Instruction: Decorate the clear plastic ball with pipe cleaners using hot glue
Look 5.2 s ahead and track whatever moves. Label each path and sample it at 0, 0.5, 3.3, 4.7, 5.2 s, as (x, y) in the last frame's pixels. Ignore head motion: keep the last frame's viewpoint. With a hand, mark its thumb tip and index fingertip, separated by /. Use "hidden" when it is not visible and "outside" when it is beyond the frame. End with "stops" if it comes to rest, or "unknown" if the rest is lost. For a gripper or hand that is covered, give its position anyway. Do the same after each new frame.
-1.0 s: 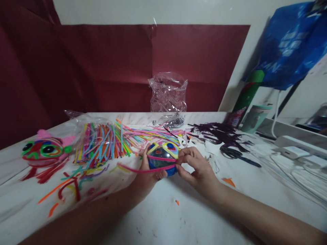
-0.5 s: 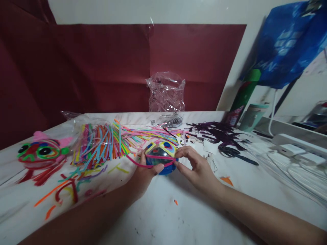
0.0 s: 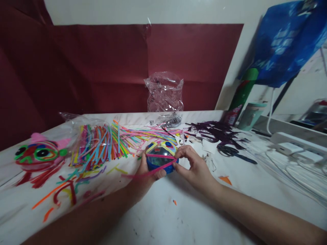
left hand: (163, 171)/(151, 147) (160, 163)/(153, 149) (163, 166)/(151, 145) stops
right hand: (176, 162)/(176, 161) (176, 161)/(176, 160) (171, 164)/(168, 150) (170, 166)/(167, 154) (170, 165)/(167, 154)

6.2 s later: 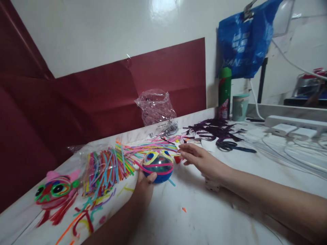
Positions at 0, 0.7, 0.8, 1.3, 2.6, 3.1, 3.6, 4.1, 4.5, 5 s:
clear plastic ball with blue wrapping and yellow eyes: (158, 166) (162, 170) (164, 172) (166, 173) (161, 171) (162, 173) (162, 172) (162, 169) (163, 171) (164, 173)
long pink pipe cleaner: (159, 173) (162, 180) (163, 181) (165, 182) (160, 178) (163, 179) (153, 195) (148, 187) (150, 187) (157, 188)
left hand: (154, 172)/(149, 157) (166, 179)/(151, 158) (168, 182)/(153, 159) (167, 182)/(155, 160) (166, 180)/(150, 160) (168, 183)/(152, 160) (163, 193)/(145, 159) (158, 189)/(145, 159) (161, 191)/(151, 160) (162, 192)/(153, 160)
right hand: (178, 153)/(176, 149) (176, 171)/(171, 158) (175, 174)/(170, 158) (175, 171)/(170, 157) (175, 175)/(172, 159) (176, 181)/(170, 162) (179, 183)/(169, 149) (179, 178)/(170, 152) (180, 173)/(171, 154) (180, 173)/(171, 158)

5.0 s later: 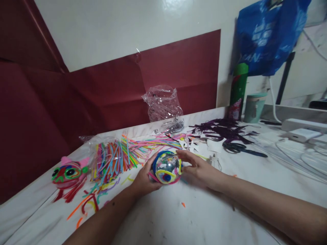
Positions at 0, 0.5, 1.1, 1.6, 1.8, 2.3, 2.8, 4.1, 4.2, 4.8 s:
clear plastic ball with blue wrapping and yellow eyes: (166, 167) (167, 170) (168, 172) (164, 166) (166, 170) (166, 171) (163, 167) (158, 166) (157, 166) (158, 163)
long pink pipe cleaner: (158, 180) (164, 179) (166, 175) (167, 170) (172, 173) (172, 176) (163, 173) (160, 170) (159, 170) (160, 167)
left hand: (163, 185)/(156, 154) (166, 182)/(160, 158) (168, 180)/(159, 159) (168, 178)/(156, 155) (169, 182)/(161, 157) (168, 182)/(162, 158) (165, 173)/(155, 155) (151, 167)/(151, 155) (151, 167)/(150, 155) (151, 163)/(150, 152)
right hand: (182, 169)/(174, 153) (182, 170)/(176, 158) (181, 170)/(174, 160) (181, 163)/(178, 156) (175, 176)/(172, 169) (175, 179)/(173, 183) (179, 169)/(173, 167) (182, 176)/(188, 180) (182, 178)/(187, 181) (179, 168)/(183, 175)

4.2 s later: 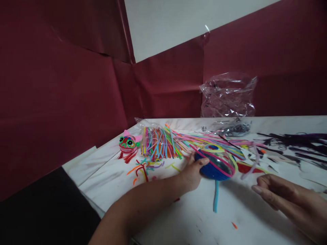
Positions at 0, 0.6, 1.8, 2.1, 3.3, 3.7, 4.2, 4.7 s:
white hot glue gun: hidden hidden outside (301, 209) (287, 207) stops
left hand: (210, 161)/(206, 148) (210, 157)/(205, 145) (224, 168)/(207, 148) (227, 172)/(208, 148) (230, 174)/(210, 149) stops
right hand: (257, 191)/(264, 198) (266, 177)/(269, 188) outside (300, 226)/(287, 211) (295, 229)/(303, 236) (293, 226)/(297, 231) (294, 226)/(302, 233) (297, 226)/(302, 234)

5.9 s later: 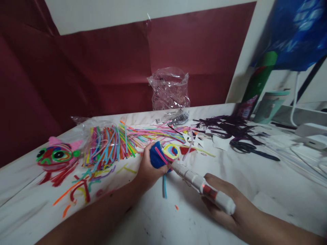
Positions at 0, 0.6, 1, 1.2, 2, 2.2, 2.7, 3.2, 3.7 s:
white hot glue gun: (201, 186) (201, 186) (201, 186) (202, 186) (202, 186) (202, 186) (202, 186) (205, 169) (206, 160)
left hand: (170, 164)/(155, 144) (171, 164)/(155, 144) (169, 164)/(155, 144) (171, 165)/(156, 145) (170, 164)/(155, 144) (170, 164)/(155, 144) (171, 166)/(156, 145) (164, 160)/(152, 145) (161, 159)/(151, 145)

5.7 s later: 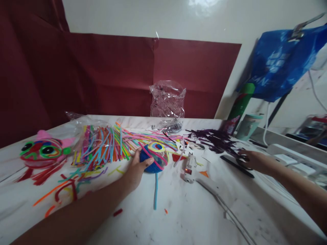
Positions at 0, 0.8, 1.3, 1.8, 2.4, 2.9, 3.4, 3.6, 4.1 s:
clear plastic ball with blue wrapping and yellow eyes: (154, 157) (158, 162) (160, 163) (161, 164) stops
long pink pipe cleaner: (154, 161) (158, 165) (166, 165) (165, 166) (166, 167) (166, 168) (168, 170) (168, 170) (165, 175)
black-handled scissors: (239, 158) (185, 173) (180, 173) (178, 175) (180, 176) (177, 177) (178, 180) (178, 181) (187, 165)
left hand: (152, 158)/(148, 149) (162, 173)/(153, 150) (162, 176)/(155, 151) (164, 178)/(157, 151) (164, 179)/(158, 152) (165, 180)/(158, 151) (164, 182)/(159, 152) (164, 182)/(160, 153) (164, 179)/(157, 152)
right hand: (242, 157)/(237, 156) (197, 176)/(182, 167) (193, 178)/(180, 172) (188, 183)/(176, 176) (188, 184)/(178, 178) (188, 184)/(177, 178) (189, 192)/(183, 190) (190, 192)/(188, 191) (190, 168)/(181, 161)

